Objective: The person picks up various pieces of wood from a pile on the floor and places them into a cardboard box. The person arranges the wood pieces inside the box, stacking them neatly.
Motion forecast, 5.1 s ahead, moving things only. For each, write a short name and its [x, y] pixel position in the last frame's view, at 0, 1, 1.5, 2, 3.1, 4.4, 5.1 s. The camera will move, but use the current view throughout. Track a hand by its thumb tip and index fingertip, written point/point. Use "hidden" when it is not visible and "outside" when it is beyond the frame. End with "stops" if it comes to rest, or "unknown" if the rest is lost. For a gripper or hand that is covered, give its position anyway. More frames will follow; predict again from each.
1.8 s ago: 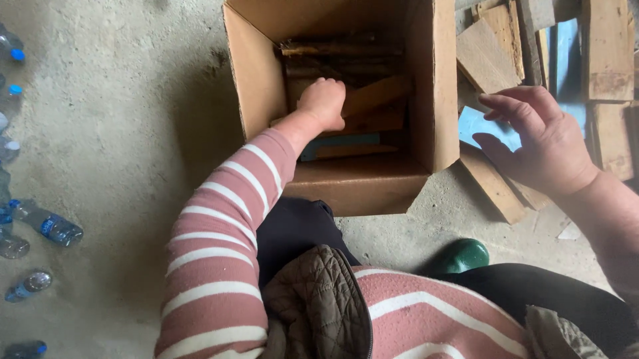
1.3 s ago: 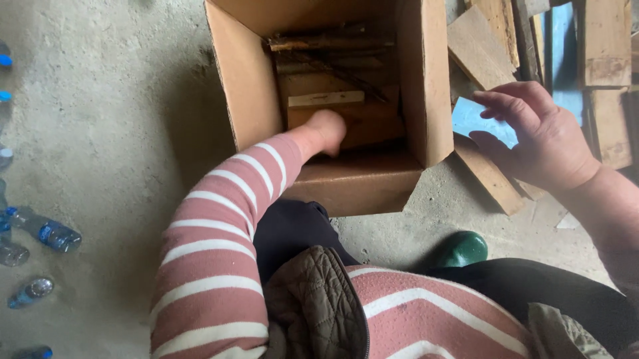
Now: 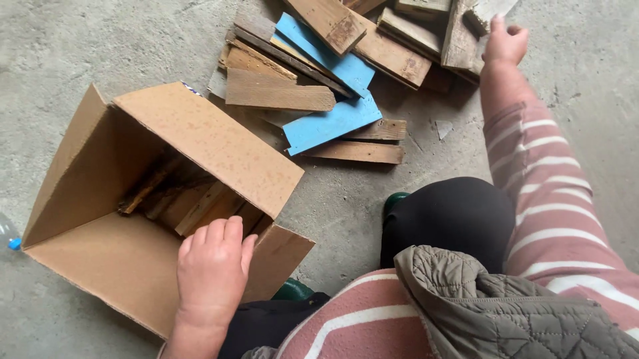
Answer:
dark grey wooden plank: [491, 10] [359, 20] [148, 228] [197, 211] [205, 225] stops
brown plank with jagged end: [324, 17] [324, 17] [324, 17] [324, 17] [324, 17] [187, 208] [182, 206]
left hand: [254, 239]/[237, 223] [209, 225]/[179, 197] [139, 251]/[90, 222] [197, 227]/[187, 210] [237, 279]/[210, 237] [145, 246]/[109, 214] [183, 229]/[162, 208]
right hand: [494, 16]/[504, 22] [414, 28]/[410, 15] [159, 201]/[165, 182] [237, 149]/[242, 137] [402, 3]/[403, 9] [231, 176]/[225, 154] [236, 169]/[233, 167]

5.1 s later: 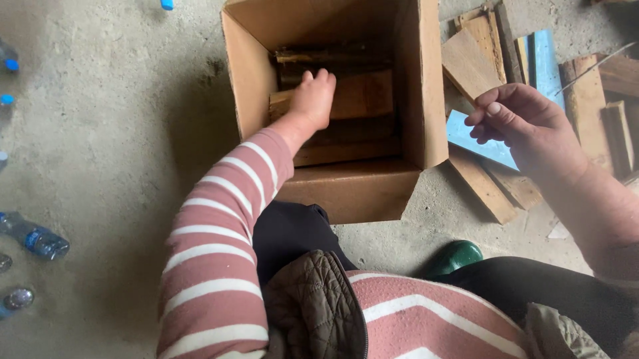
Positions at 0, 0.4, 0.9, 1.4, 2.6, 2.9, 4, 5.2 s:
weathered grey board: hidden hidden outside outside [347, 48] [333, 67] [296, 77] [296, 77]
long wide wooden plank: [619, 138] [619, 138] [619, 138] [619, 138] [619, 138] [619, 138] [621, 133] [399, 97]
left hand: [320, 114]/[327, 84] [327, 111]/[329, 101] [397, 149]/[420, 90] [394, 179]/[417, 136] [320, 77]/[327, 32] [324, 64]/[331, 55] [405, 160]/[431, 120] [382, 89]/[407, 57]
right hand: [494, 107]/[483, 104] [521, 108]/[510, 109] [553, 131]/[554, 130] [624, 173]/outside [452, 124]/[471, 68] [454, 146]/[458, 110] [613, 184]/outside [457, 99]/[461, 59]

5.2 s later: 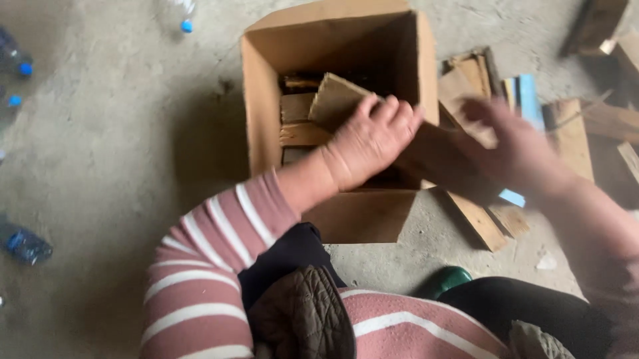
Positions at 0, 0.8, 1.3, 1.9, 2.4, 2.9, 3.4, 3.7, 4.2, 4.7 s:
long wide wooden plank: [409, 138] [336, 76] [337, 86] [343, 83] [352, 68] stops
blue and brown boards: [509, 195] [509, 195] [509, 195] [509, 195] [509, 195] [477, 150] [512, 109] [417, 87] [336, 145] [348, 153]
left hand: [393, 130]/[418, 103] [319, 90]/[327, 63] [329, 106]/[339, 74] [335, 108]/[341, 82] [354, 137]/[352, 109] [390, 170]/[410, 129] [467, 156]/[464, 88] [418, 109]/[391, 26] [322, 156]/[333, 125] [327, 165]/[330, 152]
right hand: [465, 143]/[468, 107] [466, 173]/[463, 152] [462, 184]/[458, 161] [462, 181]/[459, 167] [511, 174]/[523, 162] [491, 172]/[493, 167] [536, 147]/[526, 129] [436, 114]/[428, 85] [463, 125]/[455, 117] [554, 128]/[550, 122]

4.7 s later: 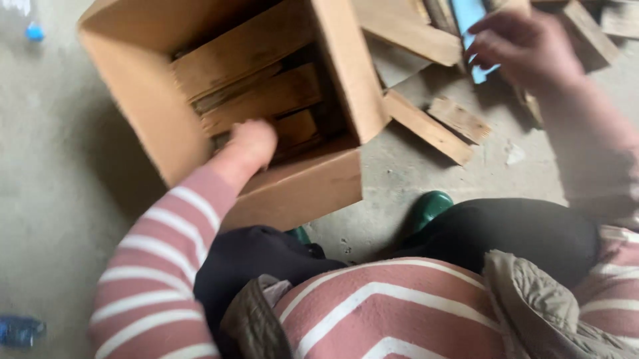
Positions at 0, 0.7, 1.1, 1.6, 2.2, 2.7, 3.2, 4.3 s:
blue and brown boards: [283, 135] [258, 152] stops
short wooden block: [459, 120] [446, 123] [465, 111] [271, 94] [321, 100] [310, 79] stops
narrow wooden slat: [427, 128] [427, 128] [427, 128] [427, 128] [427, 128] [427, 128] [418, 125] [263, 145]
left hand: [265, 157]/[264, 140] [271, 110]/[253, 70] [207, 66]/[184, 53] [310, 102]/[298, 53] [319, 103]/[315, 100] [283, 91]/[288, 92] [289, 78]/[285, 85] [155, 66]/[129, 55]
right hand: [477, 44]/[471, 36] [447, 138]/[463, 121] [473, 116]/[476, 93] [330, 99]/[324, 65] [380, 83]/[377, 78] [402, 89]/[418, 77] [415, 137]/[427, 115] [286, 140]/[280, 130]

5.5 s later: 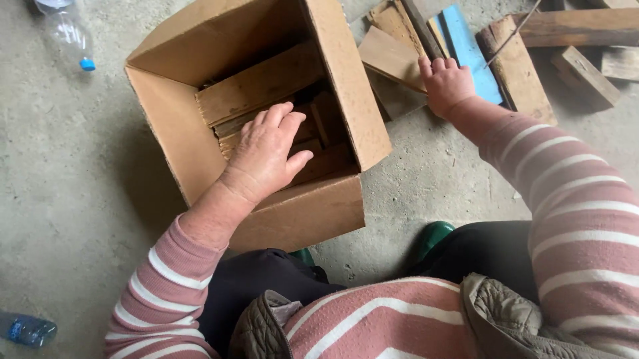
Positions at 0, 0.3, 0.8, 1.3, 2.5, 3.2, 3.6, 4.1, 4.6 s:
tan plank with rounded end: [399, 60] [419, 45] [242, 113] [258, 136] [274, 140] stops
short yellowish board: [395, 24] [395, 24] [395, 24] [395, 24] [404, 48] [395, 39] [279, 100] [278, 143] [271, 144]
left hand: [308, 155]/[298, 115] [306, 146]/[295, 113] [294, 89]/[224, 49] [276, 131]/[275, 97] [325, 152]/[315, 133] [308, 114]/[317, 64] [266, 134]/[257, 76] [264, 147]/[267, 130] [334, 149]/[330, 110]
right hand: [432, 90]/[424, 56] [443, 77]/[441, 69] [313, 137]/[305, 100] [368, 121]/[361, 92] [400, 83]/[430, 44] [415, 77]/[435, 20] [341, 131]/[305, 60] [443, 119]/[440, 88] [501, 107]/[530, 78]

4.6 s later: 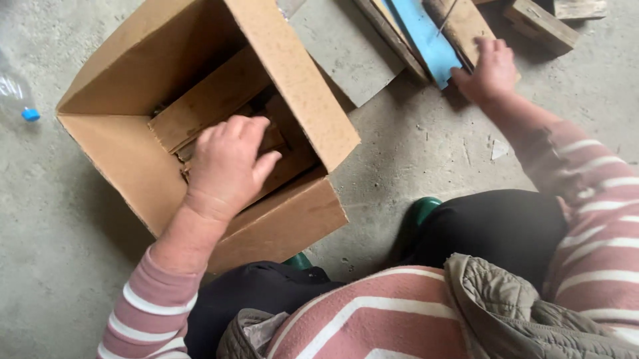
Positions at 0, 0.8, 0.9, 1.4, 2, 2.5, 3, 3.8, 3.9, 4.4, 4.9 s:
short yellowish board: [222, 159] [199, 167] stops
wide pale wooden plank: [469, 35] [473, 52] [449, 57] [193, 129] [203, 89] [196, 91] [189, 92] stops
blue painted planks: [421, 35] [421, 35] [421, 35] [421, 35] [421, 35] [421, 35] [410, 28] [423, 29] [422, 25] [386, 4] [198, 94]
left hand: [276, 156]/[260, 118] [301, 164]/[293, 136] [308, 164]/[299, 134] [207, 144]/[171, 84] [196, 114]/[180, 71] [214, 124]/[192, 89] [272, 141]/[260, 121] [277, 147]/[267, 129] [278, 147]/[267, 130] [294, 134]/[254, 81] [255, 118]/[205, 68]
right hand: [451, 73]/[474, 38] [502, 71]/[457, 72] [479, 85]/[428, 74] [262, 206]/[218, 118] [305, 191]/[285, 170] [336, 135]/[328, 128] [418, 43]/[442, 14] [437, 47]/[459, 29] [438, 43]/[457, 23] [405, 0]/outside [258, 130]/[217, 73]

